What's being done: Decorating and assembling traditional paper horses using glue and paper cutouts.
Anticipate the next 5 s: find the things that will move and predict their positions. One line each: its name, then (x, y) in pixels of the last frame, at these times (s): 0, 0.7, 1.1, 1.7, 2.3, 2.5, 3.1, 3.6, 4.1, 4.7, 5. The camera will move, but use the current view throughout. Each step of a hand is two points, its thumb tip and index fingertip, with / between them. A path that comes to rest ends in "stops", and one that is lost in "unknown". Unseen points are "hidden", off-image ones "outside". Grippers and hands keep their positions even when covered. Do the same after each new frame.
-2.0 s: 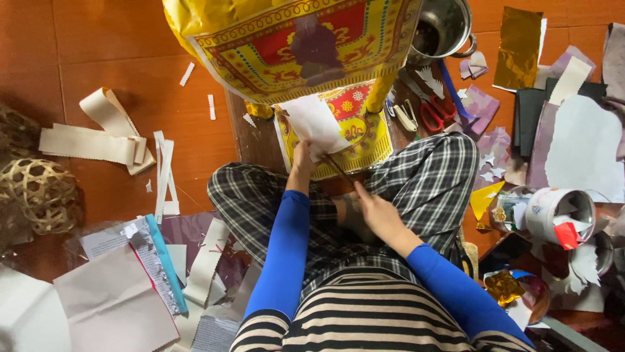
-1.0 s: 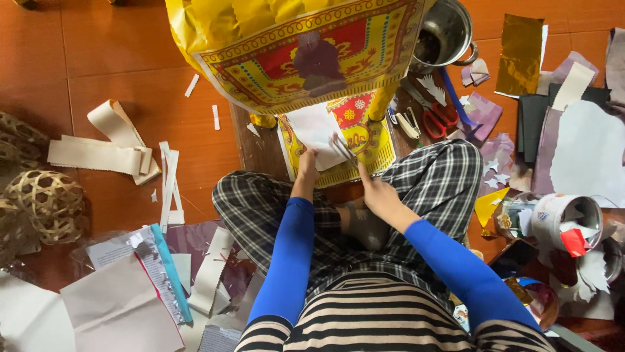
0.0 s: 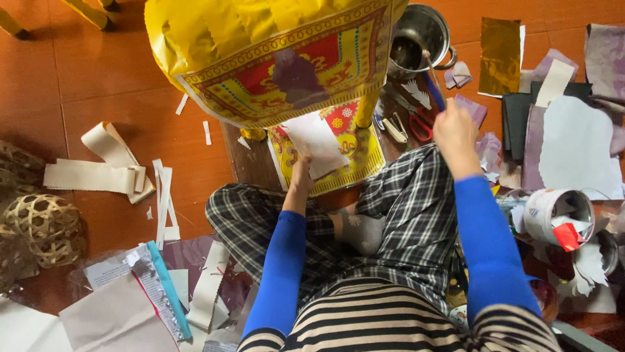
red and green paper saddle cutout with white back: (315, 144) (329, 209) (335, 214) (347, 194) (339, 195) (342, 198) (316, 200) (263, 140) (215, 7) (224, 8) (228, 3)
long dark glue stick: (434, 78) (423, 60) stops
left hand: (311, 155)/(318, 150) (294, 211)/(295, 187) (289, 209)/(289, 202) (192, 230)/(191, 232) (197, 231)/(177, 233) (193, 234)/(171, 231) (251, 202)/(234, 183) (237, 125)/(231, 115) (197, 8)/outside (182, 7)/outside (246, 50)/outside
right hand: (441, 113)/(447, 103) (347, 202)/(350, 199) (356, 199)/(356, 196) (362, 190)/(358, 184) (356, 189)/(351, 189) (359, 191)/(353, 187) (341, 191)/(336, 183) (301, 100)/(296, 78) outside outside outside

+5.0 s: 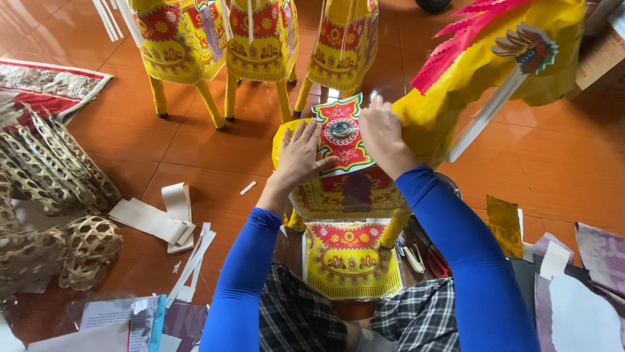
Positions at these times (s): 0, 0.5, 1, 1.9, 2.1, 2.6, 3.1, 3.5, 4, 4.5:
left hand: (338, 159)/(318, 121) (338, 166)/(313, 119) (337, 167)/(316, 120) (327, 175)/(335, 139) (358, 184)/(369, 159) (293, 257)/(293, 250) (301, 259)/(299, 256) (301, 257)/(299, 255) (299, 251)/(299, 252) (282, 200)/(266, 178)
right hand: (369, 124)/(371, 119) (310, 108)/(321, 117) (338, 150)/(344, 119) (415, 261)/(413, 247) (423, 274)/(422, 266) (419, 241)/(422, 235) (438, 239)/(436, 232) (461, 237)/(460, 230) (436, 243)/(436, 240) (428, 238)/(427, 236)

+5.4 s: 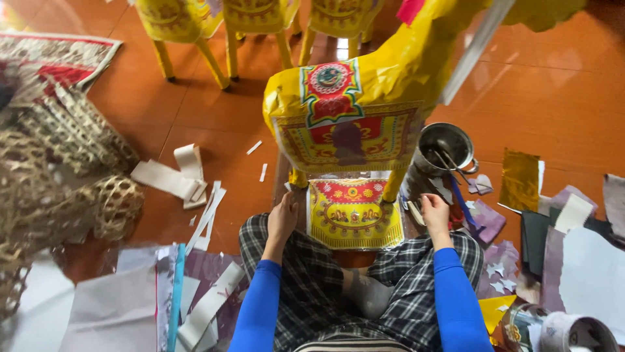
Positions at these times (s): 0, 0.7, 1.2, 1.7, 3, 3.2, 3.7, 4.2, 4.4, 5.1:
yellow paper horse with pink mane: (356, 106) (357, 105) (358, 103) (334, 107) (356, 88) (363, 81) (386, 82) (393, 79) (430, 122) (430, 122)
long dark glue stick: (454, 164) (454, 164) (454, 164) (454, 164) (454, 164) (454, 164) (454, 164) (454, 164) (454, 164) (469, 170)
left hand: (296, 204)/(290, 191) (300, 203)/(300, 203) (302, 204)/(302, 206) (297, 204)/(298, 206) (325, 208)/(318, 193) (325, 210)/(317, 188) (313, 189)/(306, 173) (307, 191)/(295, 170) (287, 204)/(279, 192) (265, 169)/(264, 158)
right hand: (422, 196)/(422, 193) (388, 172)/(391, 157) (388, 179)/(394, 166) (371, 181)/(378, 173) (387, 188)/(393, 180) (378, 179)/(395, 155) (375, 183)/(379, 176) (388, 198)/(394, 185) (419, 187)/(422, 182) (489, 186)/(484, 176)

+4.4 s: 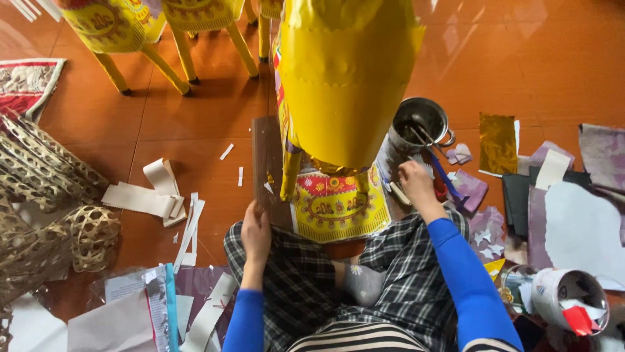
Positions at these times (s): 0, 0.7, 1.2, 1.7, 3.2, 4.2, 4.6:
long dark glue stick: (435, 144) (443, 150) (492, 92) (482, 36) (426, 144) (474, 174) (474, 174)
left hand: (266, 212)/(256, 201) (235, 182)/(232, 171) (288, 40)/outside (330, 15)/outside (297, 24)/outside (359, 31)/(369, 12) (356, 43)/(375, 26)
right hand: (397, 173)/(399, 168) (465, 164)/(459, 155) (564, 131)/(565, 109) (589, 65)/(591, 50) (439, 150)/(437, 148) (413, 22)/(417, 7) (417, 37)/(411, 27)

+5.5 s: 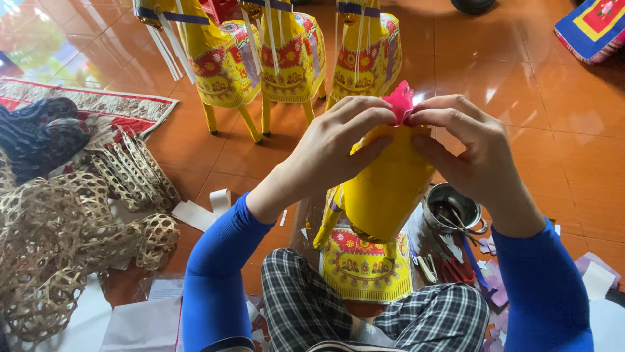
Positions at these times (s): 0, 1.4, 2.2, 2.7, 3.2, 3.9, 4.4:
left hand: (388, 141)/(395, 119) (391, 151)/(394, 129) (388, 159)/(398, 132) (390, 156)/(397, 135) (387, 155)/(399, 136) (386, 149)/(398, 130) (385, 150)/(391, 126)
right hand: (414, 139)/(413, 118) (433, 148)/(415, 132) (426, 153)/(417, 136) (422, 158)/(418, 136) (422, 159)/(413, 134) (416, 156)/(411, 135) (414, 154)/(419, 125)

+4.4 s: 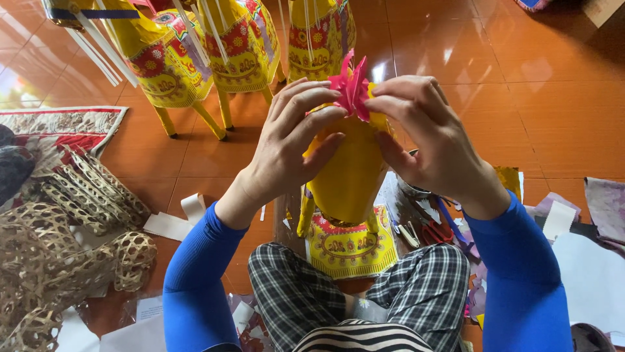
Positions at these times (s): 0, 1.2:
left hand: (341, 136)/(342, 110) (324, 138)/(328, 110)
right hand: (371, 137)/(370, 105) (423, 205)/(421, 201)

